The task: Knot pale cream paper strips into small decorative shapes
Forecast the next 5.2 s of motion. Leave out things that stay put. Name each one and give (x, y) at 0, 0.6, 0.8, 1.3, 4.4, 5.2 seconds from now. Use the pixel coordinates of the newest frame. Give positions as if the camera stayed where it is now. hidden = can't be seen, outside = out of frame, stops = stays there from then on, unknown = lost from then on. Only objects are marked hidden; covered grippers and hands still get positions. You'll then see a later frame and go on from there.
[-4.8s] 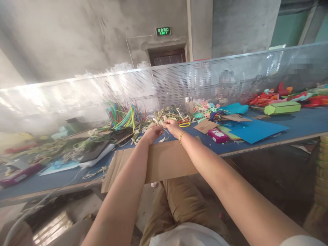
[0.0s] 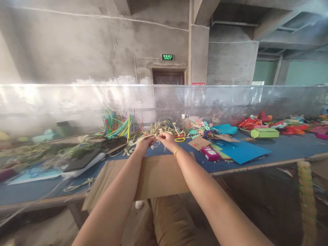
pale cream paper strip: (155, 139) (156, 140) (157, 141) (157, 143) (154, 146) (154, 146)

